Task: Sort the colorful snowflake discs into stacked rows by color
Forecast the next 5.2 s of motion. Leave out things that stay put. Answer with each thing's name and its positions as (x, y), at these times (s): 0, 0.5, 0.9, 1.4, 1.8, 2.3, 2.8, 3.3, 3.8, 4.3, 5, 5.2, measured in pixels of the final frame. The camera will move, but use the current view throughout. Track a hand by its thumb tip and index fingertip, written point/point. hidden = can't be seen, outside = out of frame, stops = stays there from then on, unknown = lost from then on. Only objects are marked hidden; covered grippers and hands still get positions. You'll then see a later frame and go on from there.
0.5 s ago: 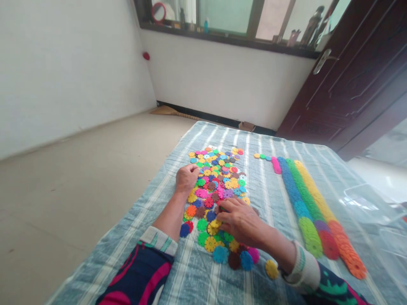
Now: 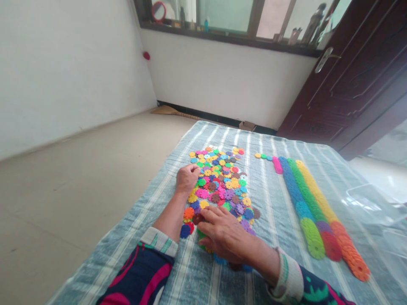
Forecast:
pink snowflake disc: hidden hidden (223, 191) (243, 177) (261, 173) (278, 169) (279, 171) (279, 171) hidden hidden hidden hidden
pink snowflake disc: hidden hidden hidden hidden hidden hidden hidden (211, 199) (210, 196) (223, 184) (279, 169) (279, 169)
right hand: (199, 242)/(200, 231) (228, 204)/(230, 205) (222, 197)/(225, 197) (245, 179)/(244, 181) unknown

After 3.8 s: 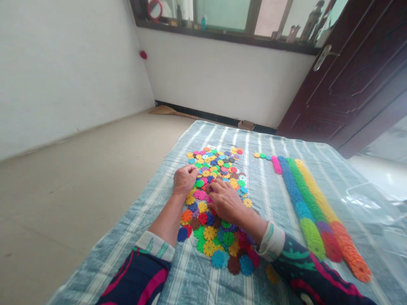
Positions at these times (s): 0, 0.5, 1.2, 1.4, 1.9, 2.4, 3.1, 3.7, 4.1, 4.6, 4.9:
pink snowflake disc: (208, 197) (221, 185) (279, 169) (279, 169) (277, 168) (278, 168) (277, 167) (277, 167) (279, 167) (279, 167) hidden
right hand: (208, 202)/(211, 202) (224, 185)/(224, 191) (282, 165)/(282, 171) (282, 165)/(282, 171) (275, 170)/(274, 170) (277, 171)/(275, 169) (277, 168)/(275, 167) (277, 169)/(275, 166) (284, 165)/(279, 163) (259, 222)/(256, 222) (268, 233)/(265, 234)

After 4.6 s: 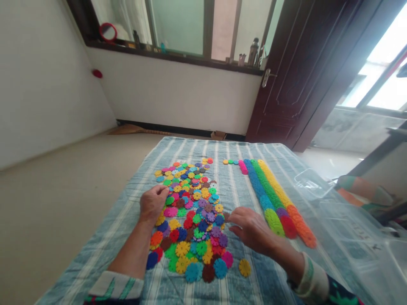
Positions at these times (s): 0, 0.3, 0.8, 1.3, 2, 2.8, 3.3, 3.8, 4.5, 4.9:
pink snowflake disc: (172, 212) (172, 212) hidden hidden hidden (170, 215) (170, 216) (207, 192) (244, 171) (244, 171)
left hand: (167, 189)/(168, 190) (167, 187)/(168, 185) (234, 176)/(237, 171) (243, 172)/(246, 161) (213, 177)/(214, 174) (171, 217)/(166, 218) (169, 217)/(169, 218) (205, 192)/(204, 195) (241, 170)/(245, 171) (239, 171)/(240, 172)
right hand: (231, 228)/(228, 228) (240, 235)/(238, 237) (237, 240)/(240, 243) (233, 239)/(238, 240) (244, 240)/(239, 243) (244, 243)/(239, 245) (244, 243)/(239, 245) (243, 239)/(239, 243) (235, 237)/(238, 239) (236, 235)/(240, 239)

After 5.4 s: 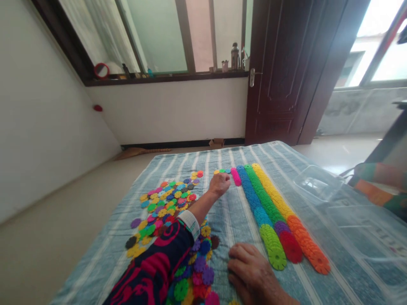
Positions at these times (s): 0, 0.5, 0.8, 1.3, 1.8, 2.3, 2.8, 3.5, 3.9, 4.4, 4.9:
pink snowflake disc: hidden hidden (202, 285) (202, 285) (203, 283) (207, 278) (210, 274) (231, 199) (237, 184) (237, 183) (240, 187)
left hand: (227, 182)/(230, 185) (166, 227)/(167, 232) (170, 235)/(175, 233) (174, 238)/(177, 236) (199, 283)/(201, 289) (203, 281)/(203, 283) (206, 271)/(204, 278) (228, 200)/(229, 203) (233, 185)/(237, 187) (233, 184)/(236, 184) (220, 222)/(221, 226)

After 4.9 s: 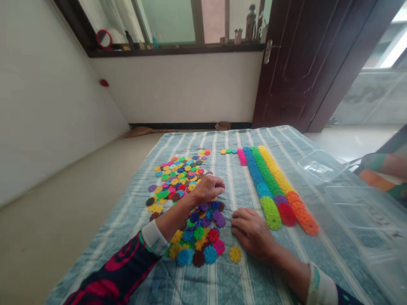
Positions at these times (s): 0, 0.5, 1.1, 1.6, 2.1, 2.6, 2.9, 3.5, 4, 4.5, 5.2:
pink snowflake disc: (219, 247) (220, 249) (222, 206) (239, 164) (241, 161) (241, 160) (241, 160) (242, 159) (242, 160) (242, 159) (243, 165)
left hand: (223, 191)/(224, 194) (219, 255)/(217, 254) (221, 205)/(221, 210) (236, 165)/(239, 165) (239, 164)/(239, 163) (240, 162)/(240, 161) (239, 163)/(239, 161) (242, 163)/(241, 160) (242, 163)/(240, 163) (242, 162)/(241, 158) (239, 161)/(240, 156)

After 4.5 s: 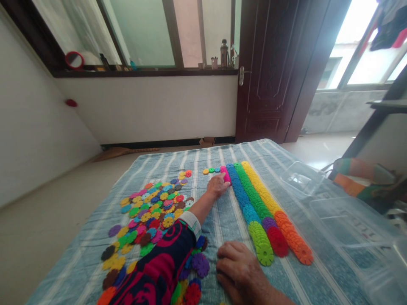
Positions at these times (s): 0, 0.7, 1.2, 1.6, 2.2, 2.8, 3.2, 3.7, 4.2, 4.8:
left hand: (229, 183)/(227, 179) (226, 183)/(225, 177) (173, 200)/(176, 203) (129, 231)/(134, 231) (147, 239)/(150, 237) (148, 231)/(146, 237) (144, 228)/(144, 235) (142, 225)/(142, 236) (141, 226)/(140, 238) (141, 225)/(135, 239)
right hand: (219, 272)/(220, 280) (219, 272)/(220, 281) (221, 274)/(218, 284) (223, 279)/(220, 284) (218, 266)/(220, 272) (202, 278)/(200, 283) (177, 293)/(176, 275) (169, 294)/(168, 288) (184, 263)/(182, 272) (175, 277)/(174, 269)

